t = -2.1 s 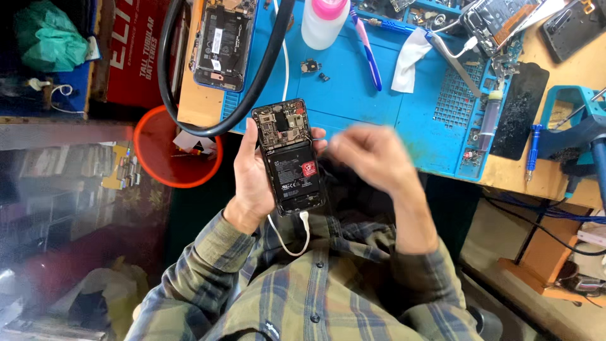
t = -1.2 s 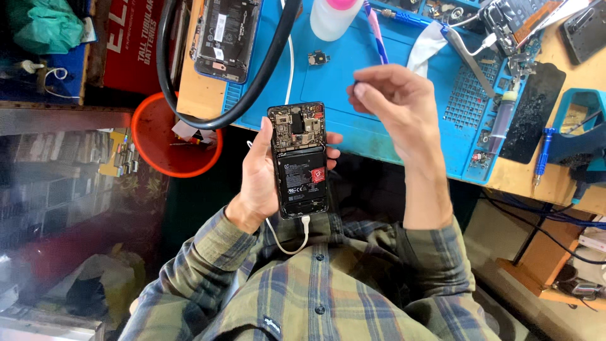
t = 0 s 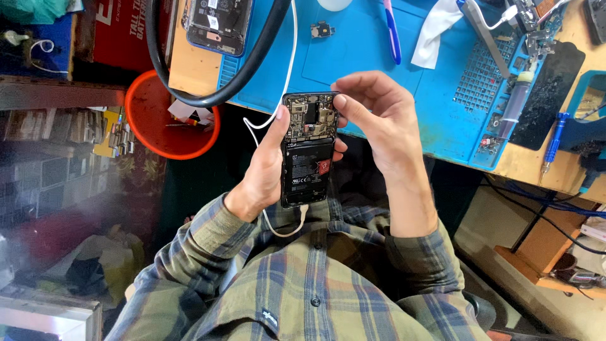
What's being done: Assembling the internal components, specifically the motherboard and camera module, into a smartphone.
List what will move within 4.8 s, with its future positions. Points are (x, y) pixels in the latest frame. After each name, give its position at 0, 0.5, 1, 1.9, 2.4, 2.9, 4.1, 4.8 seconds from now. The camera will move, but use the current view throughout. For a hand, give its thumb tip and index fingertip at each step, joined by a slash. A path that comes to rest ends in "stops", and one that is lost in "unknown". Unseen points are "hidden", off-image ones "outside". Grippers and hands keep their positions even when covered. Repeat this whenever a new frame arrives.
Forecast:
left hand: (280, 107)/(337, 118) (281, 107)/(338, 116) (283, 106)/(338, 117) (284, 95)/(337, 124) (282, 100)/(336, 130) (282, 107)/(335, 114) (285, 95)/(341, 125) (289, 107)/(334, 124)
right hand: (335, 99)/(339, 88) (341, 102)/(335, 89) (336, 106)/(334, 89) stops

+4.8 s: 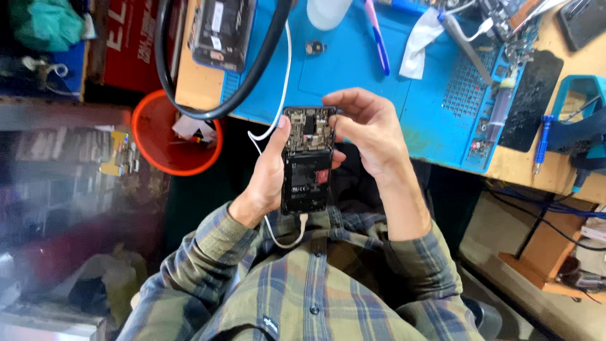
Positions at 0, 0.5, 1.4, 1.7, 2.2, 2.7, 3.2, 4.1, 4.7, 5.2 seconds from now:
open black smartphone with red battery sticker: (307, 159) (337, 131) (334, 125) (329, 130) (324, 133) (337, 141) (332, 139) (332, 143) stops
phone motherboard: (309, 130) (346, 101) (346, 94) (338, 99) (335, 104) (341, 107) (331, 106) (333, 110) stops
white charging cable: (276, 242) (279, 214) (254, 157) (255, 155) (236, 166) (285, 221) (291, 226) (287, 224) (280, 226) (282, 222)
left hand: (287, 119)/(330, 134) (319, 139)/(315, 106) (338, 160)/(320, 106) (337, 159)/(304, 96) (325, 150)/(307, 101) (342, 163)/(311, 98) (320, 169)/(329, 127) (323, 171)/(334, 124) (325, 171)/(334, 124) (330, 173)/(336, 125)
right hand: (332, 121)/(330, 102) (370, 102)/(375, 83) (369, 99)/(378, 79) (361, 105)/(369, 85) (365, 117)/(358, 104) (366, 112)/(368, 102) (351, 134)/(344, 128) (339, 134)/(337, 131) (336, 138)/(337, 135) (349, 125)/(349, 117)

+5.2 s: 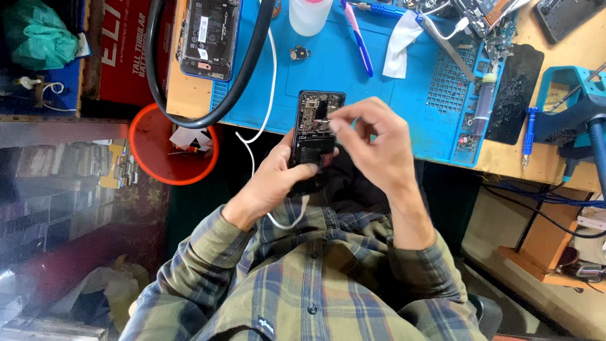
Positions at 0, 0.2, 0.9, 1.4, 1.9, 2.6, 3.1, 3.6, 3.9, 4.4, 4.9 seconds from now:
open black smartphone with red battery sticker: (314, 143) (324, 135) (287, 126) (276, 128) (297, 120) (323, 102) (349, 94) stops
phone motherboard: (318, 114) (328, 113) (361, 113) (362, 107) (362, 107) (362, 107) (362, 107) (365, 116) (381, 131) (388, 135) (401, 140)
dual-lens camera module: (299, 53) (299, 53) (299, 53) (296, 53) (366, 55) (397, 99) (406, 115) (401, 122) (404, 124) (406, 130) (401, 137)
white charging cable: (275, 223) (230, 170) (287, 213) (285, 211) (288, 207) (290, 203) (300, 200) stops
left hand: (319, 172)/(322, 125) (311, 164)/(326, 115) (295, 141)/(268, 96) (271, 141)/(267, 116) (294, 131)/(284, 96) (305, 113)/(304, 82) (351, 126)/(327, 85) (352, 118)/(359, 104) (375, 119)/(374, 103) (390, 123)/(387, 107) (399, 129)/(396, 108)
right hand: (334, 124)/(333, 116) (321, 148)/(331, 126) (347, 111)/(366, 106) (282, 62)/(308, 52) (375, 50)/(365, 43) (393, 116)/(400, 88) (409, 117)/(407, 101) (405, 124)/(407, 111) (404, 130)/(410, 116) (405, 132)/(413, 119) (402, 139)/(409, 106)

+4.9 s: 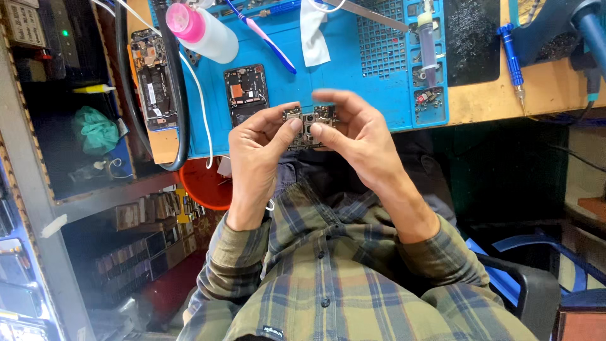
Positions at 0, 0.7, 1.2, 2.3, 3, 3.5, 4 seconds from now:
left hand: (302, 120)/(294, 100) (306, 128)/(301, 120) (304, 127)/(299, 120) (289, 129)/(294, 124) (296, 126)/(291, 134) (303, 129)/(294, 117) (299, 132)/(288, 117)
right hand: (309, 128)/(313, 91) (313, 137)/(318, 112) (323, 129)/(317, 107) (327, 129)/(322, 100) (308, 141)/(320, 92) (312, 136)/(315, 112) (316, 132)/(320, 100)

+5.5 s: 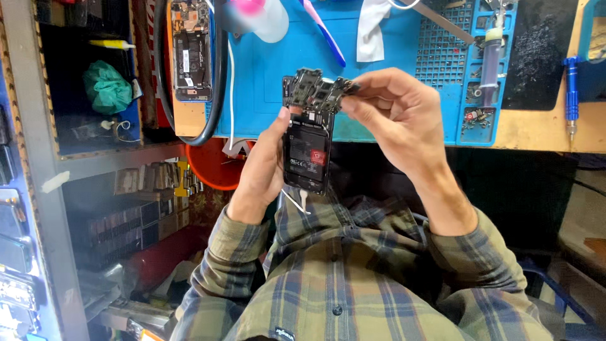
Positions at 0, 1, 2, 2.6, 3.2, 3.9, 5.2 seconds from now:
open black smartphone with red battery sticker: (308, 137) (316, 138) (328, 146) (328, 143) (329, 143) (331, 144) (332, 147)
phone motherboard: (318, 94) (315, 113) (328, 124) (326, 119) (326, 120) (327, 127) (329, 126)
dual-lens camera module: (322, 91) (316, 111) hidden (326, 116) (327, 118) (331, 124) (328, 125)
white charging cable: (293, 202) (296, 211) (299, 211) (300, 204) (305, 203) stops
left hand: (284, 104)/(312, 114) (307, 131)/(321, 126) (319, 139)/(327, 139) (320, 139)/(332, 126) (320, 138)/(331, 132) (318, 144)/(331, 137) (307, 116)/(333, 111)
right hand: (344, 102)/(352, 85) (337, 112)/(337, 103) (310, 113)/(311, 103) (356, 109)/(356, 97) (353, 115)/(351, 102) (353, 113)/(353, 106) (346, 119)/(358, 107)

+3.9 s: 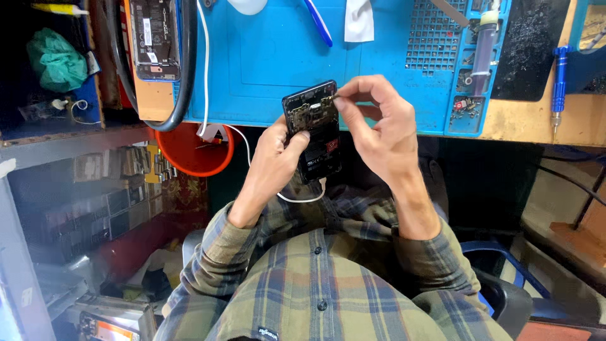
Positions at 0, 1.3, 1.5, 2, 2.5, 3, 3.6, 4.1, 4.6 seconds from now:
open black smartphone with red battery sticker: (315, 133) (317, 137) (317, 134) (316, 134) (315, 132) (304, 121) (290, 101) (287, 114) (294, 117)
phone motherboard: (312, 114) (314, 114) (314, 114) (313, 114) (311, 113) (367, 99) (342, 122) (335, 126) (331, 112)
dual-lens camera module: (315, 111) (313, 113) (313, 114) (313, 114) (313, 110) (370, 99) (344, 121) (336, 128) (336, 111)
left hand: (302, 132)/(315, 125) (290, 102)/(319, 97) (291, 104)/(315, 100) (298, 106)/(311, 105) (317, 139)/(314, 101) (301, 122)/(296, 94) (278, 96)/(286, 80) (284, 85)/(288, 84) (301, 97)/(308, 90)
right hand: (340, 100)/(341, 92) (333, 105)/(346, 93) (332, 106)/(346, 98) (332, 105)/(346, 90) (336, 104)/(338, 82) (387, 109)/(392, 86) (361, 131)/(363, 115) (355, 133)/(360, 113) (349, 128)/(365, 115)

